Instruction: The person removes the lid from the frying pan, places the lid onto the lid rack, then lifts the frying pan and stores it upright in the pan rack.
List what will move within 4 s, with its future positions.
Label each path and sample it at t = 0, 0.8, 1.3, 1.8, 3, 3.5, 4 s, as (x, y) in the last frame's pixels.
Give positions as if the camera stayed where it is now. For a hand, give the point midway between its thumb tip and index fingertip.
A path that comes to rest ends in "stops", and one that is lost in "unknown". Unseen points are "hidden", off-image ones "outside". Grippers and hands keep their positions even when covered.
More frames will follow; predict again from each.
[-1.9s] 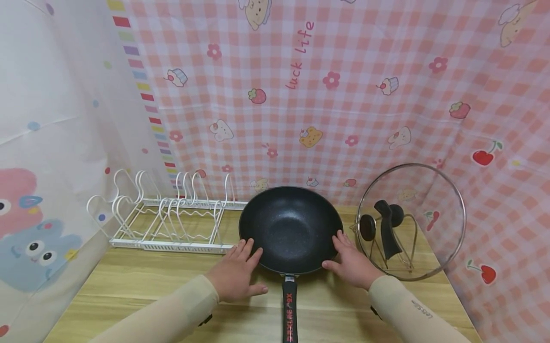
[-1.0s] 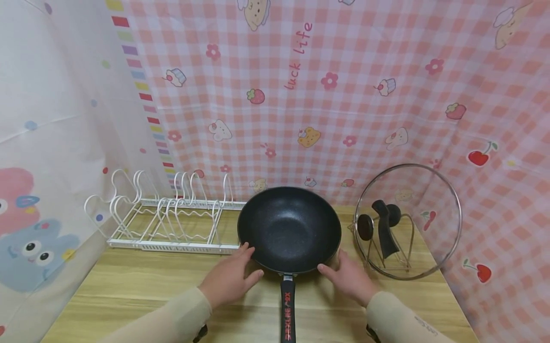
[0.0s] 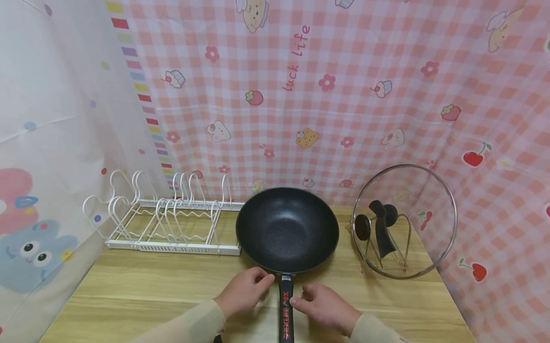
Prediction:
left hand: (271, 275) (287, 278) (292, 278) (294, 276) (296, 273) stops
right hand: (293, 291) (281, 300) (279, 314) (271, 323) (272, 322) (274, 316) (272, 309)

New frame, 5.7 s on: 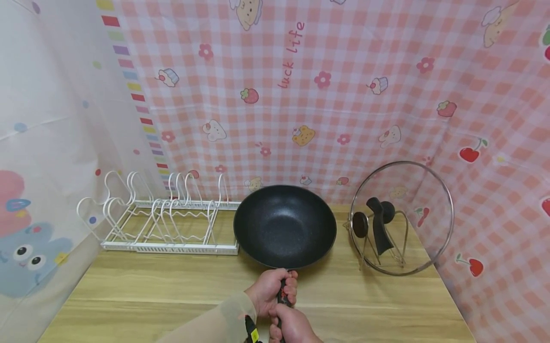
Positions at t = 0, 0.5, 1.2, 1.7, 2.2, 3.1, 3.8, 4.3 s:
black frying pan: (285, 229) (285, 225) (284, 223) (284, 220) (283, 217) (281, 212) (281, 207) (279, 202)
left hand: (291, 272) (291, 271) (291, 268) (290, 267) (289, 264) (288, 260) (288, 256) (287, 252)
right hand: (272, 310) (273, 310) (272, 308) (272, 306) (271, 304) (271, 302) (269, 299) (267, 296)

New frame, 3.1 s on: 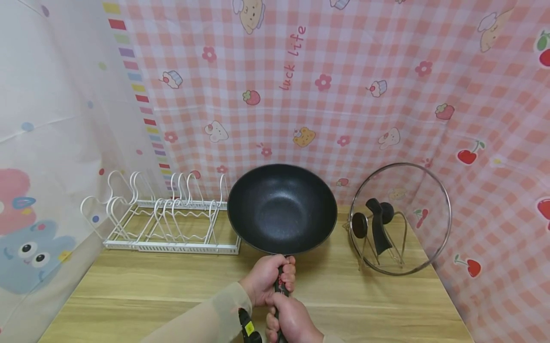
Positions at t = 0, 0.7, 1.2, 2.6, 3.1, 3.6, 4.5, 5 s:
black frying pan: (282, 212) (281, 206) (279, 202) (278, 197) (277, 197) (277, 196) (275, 194) (272, 192)
left hand: (289, 259) (288, 255) (287, 252) (286, 248) (286, 247) (285, 247) (283, 244) (282, 243)

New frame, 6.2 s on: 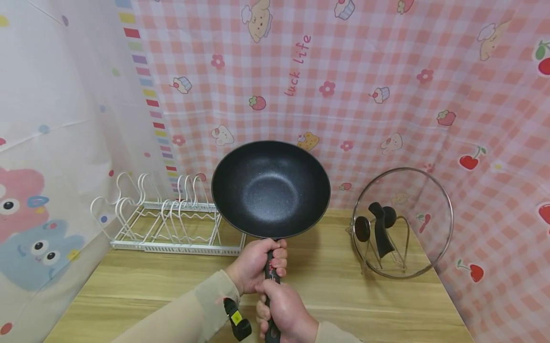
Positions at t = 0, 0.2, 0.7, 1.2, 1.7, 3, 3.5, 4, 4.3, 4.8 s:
black frying pan: (271, 191) (270, 191) (267, 192) (264, 191) (259, 190) (248, 186) (241, 186) (234, 184) (231, 185) (229, 186)
left hand: (280, 242) (279, 242) (277, 242) (274, 242) (270, 242) (261, 239) (256, 237) (253, 237) (249, 237) (248, 239)
right hand: (259, 287) (258, 288) (256, 287) (253, 287) (249, 287) (241, 287) (237, 287) (236, 287) stops

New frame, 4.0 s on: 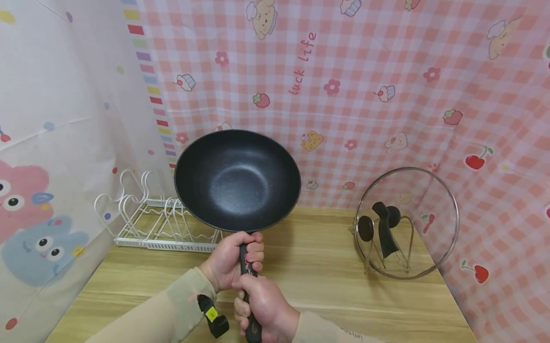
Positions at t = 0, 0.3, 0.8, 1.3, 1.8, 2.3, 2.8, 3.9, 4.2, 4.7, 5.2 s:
black frying pan: (237, 183) (235, 183) (233, 184) (230, 185) (226, 184) (222, 183) (219, 182) (212, 180) (210, 179) (207, 177) (206, 175)
left hand: (256, 236) (252, 236) (252, 238) (249, 239) (247, 240) (245, 241) (242, 241) (239, 238) stops
right hand: (239, 286) (237, 287) (236, 288) (234, 287) (230, 287) (226, 289) stops

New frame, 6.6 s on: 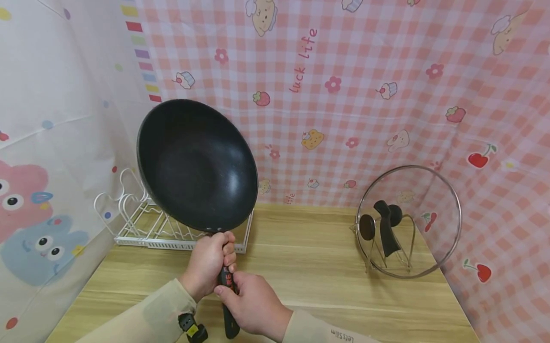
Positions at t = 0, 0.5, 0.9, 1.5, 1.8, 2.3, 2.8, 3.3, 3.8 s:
black frying pan: (198, 169) (196, 166) (194, 163) (192, 162) (192, 163) (190, 164) (189, 162) stops
left hand: (233, 236) (232, 236) (232, 234) (229, 235) (227, 239) (227, 238) (225, 236) (223, 236) (219, 234)
right hand: (221, 287) (219, 287) (219, 286) (218, 288) (216, 289) (214, 288) (213, 287) (210, 286) (207, 287)

